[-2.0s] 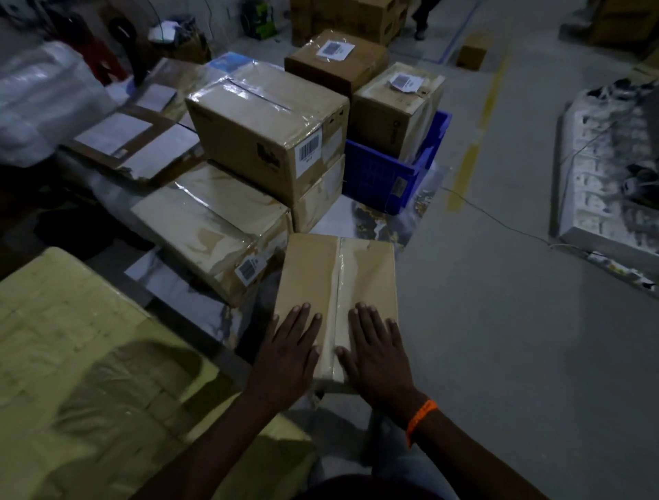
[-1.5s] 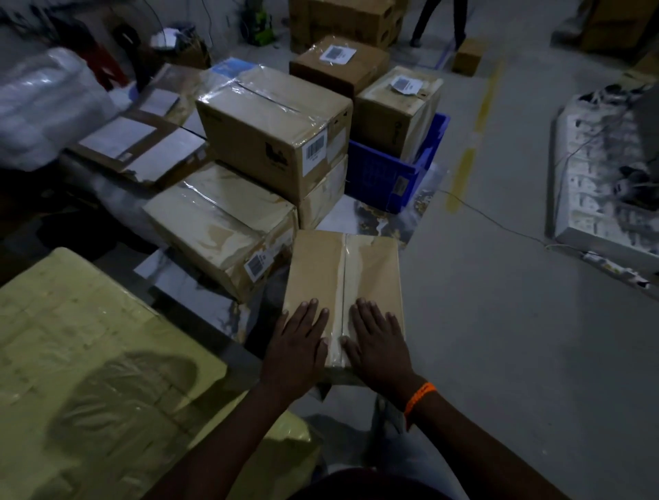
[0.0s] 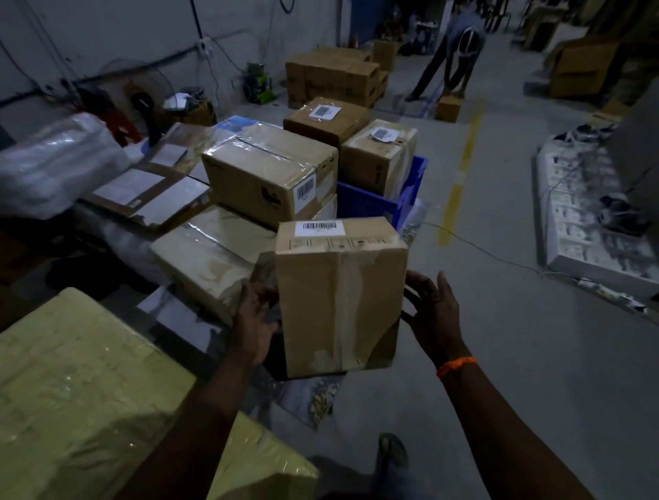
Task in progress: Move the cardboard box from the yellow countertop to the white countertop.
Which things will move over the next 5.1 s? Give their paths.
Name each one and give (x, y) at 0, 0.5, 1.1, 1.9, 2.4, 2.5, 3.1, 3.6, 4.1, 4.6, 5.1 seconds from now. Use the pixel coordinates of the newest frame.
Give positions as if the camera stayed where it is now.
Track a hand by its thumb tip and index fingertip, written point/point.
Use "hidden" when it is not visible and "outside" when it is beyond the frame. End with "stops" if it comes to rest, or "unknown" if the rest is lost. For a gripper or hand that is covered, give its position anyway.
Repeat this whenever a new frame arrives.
taped brown cardboard box: (340, 296) (334, 315) (331, 316) (337, 309) (334, 310) (338, 312) (351, 304) (336, 337) stops
left hand: (253, 281)/(280, 290) (240, 306)/(266, 304) (326, 306)/(323, 285) (313, 346)/(322, 311) (310, 308)/(313, 297) (305, 297)/(297, 271) (307, 313)/(286, 265) (261, 365)/(269, 364) (323, 319)/(314, 301) (336, 319)/(332, 291) (314, 379)/(315, 352)
right hand: (434, 271)/(400, 279) (400, 314)/(388, 312) (340, 310)/(347, 279) (359, 355)/(352, 314) (373, 313)/(373, 289) (377, 299)/(388, 270) (391, 309)/(411, 278) (432, 349)/(396, 359) (358, 321)/(375, 299) (346, 316)/(361, 291) (348, 385)/(352, 355)

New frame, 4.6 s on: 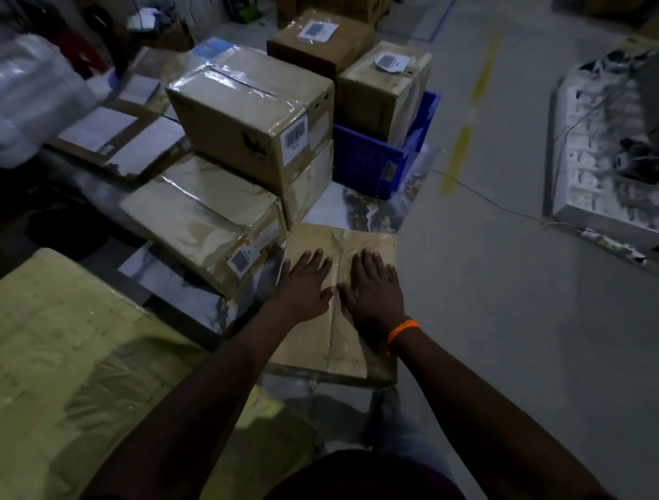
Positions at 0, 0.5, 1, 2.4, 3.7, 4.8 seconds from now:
taped brown cardboard box: (335, 303) (334, 305) (335, 306) (333, 278) (329, 277) (301, 295)
left hand: (332, 287)/(328, 257) (308, 354)/(309, 324) (311, 350)/(313, 320) (265, 252)/(260, 229) (309, 297)/(305, 260) (251, 348)/(237, 323)
right hand: (343, 284)/(360, 256) (345, 360)/(349, 326) (355, 342)/(359, 316) (411, 262)/(412, 242) (346, 304)/(348, 270) (294, 316)/(289, 298)

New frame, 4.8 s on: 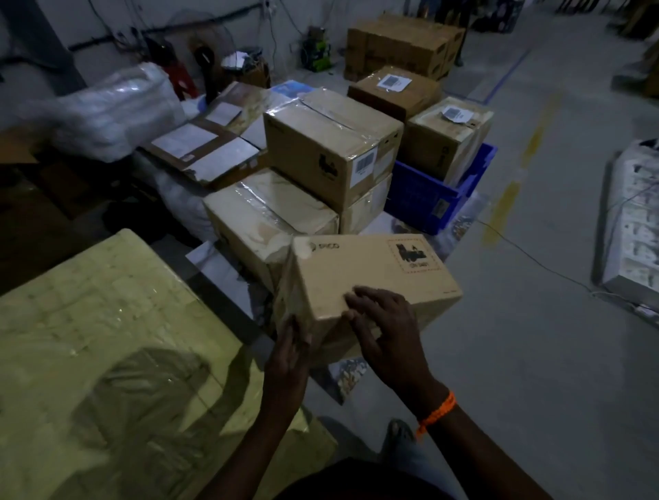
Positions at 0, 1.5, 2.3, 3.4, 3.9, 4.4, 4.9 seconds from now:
taped brown cardboard box: (360, 294) (363, 295) (366, 298) (371, 328) (383, 312) (369, 302) (366, 300)
left hand: (310, 332)/(295, 312) (338, 300)/(323, 272) (311, 274)/(299, 263) (316, 286)/(310, 281) (320, 257)/(314, 256) (295, 313)/(288, 322) (359, 288)/(353, 264)
right hand: (353, 310)/(349, 294) (388, 280)/(398, 250) (416, 252)/(413, 254) (421, 289)/(426, 292) (461, 270)/(458, 276) (456, 309)/(450, 326) (368, 286)/(377, 259)

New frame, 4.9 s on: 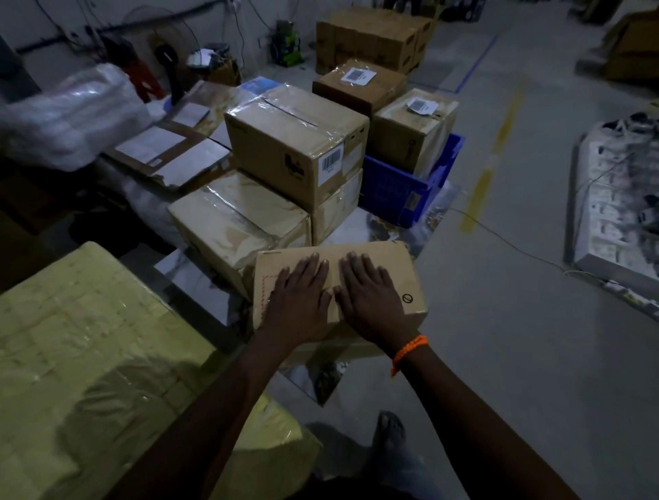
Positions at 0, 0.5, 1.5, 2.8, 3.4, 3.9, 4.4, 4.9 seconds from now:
taped brown cardboard box: (338, 301) (338, 299) (338, 297) (342, 326) (368, 318) (376, 309) (291, 223) (223, 180)
left hand: (328, 290)/(322, 265) (331, 291)/(323, 264) (295, 316)/(267, 293) (367, 410)/(359, 354) (328, 364)/(312, 324) (355, 379)/(323, 337) (282, 335)/(234, 292) (213, 220)/(173, 209)
right hand: (338, 287)/(347, 259) (339, 286)/(346, 258) (380, 276)/(391, 244) (403, 316)/(414, 297) (423, 336)/(441, 326) (434, 331)/(444, 312) (377, 248)/(390, 223) (286, 170)/(301, 154)

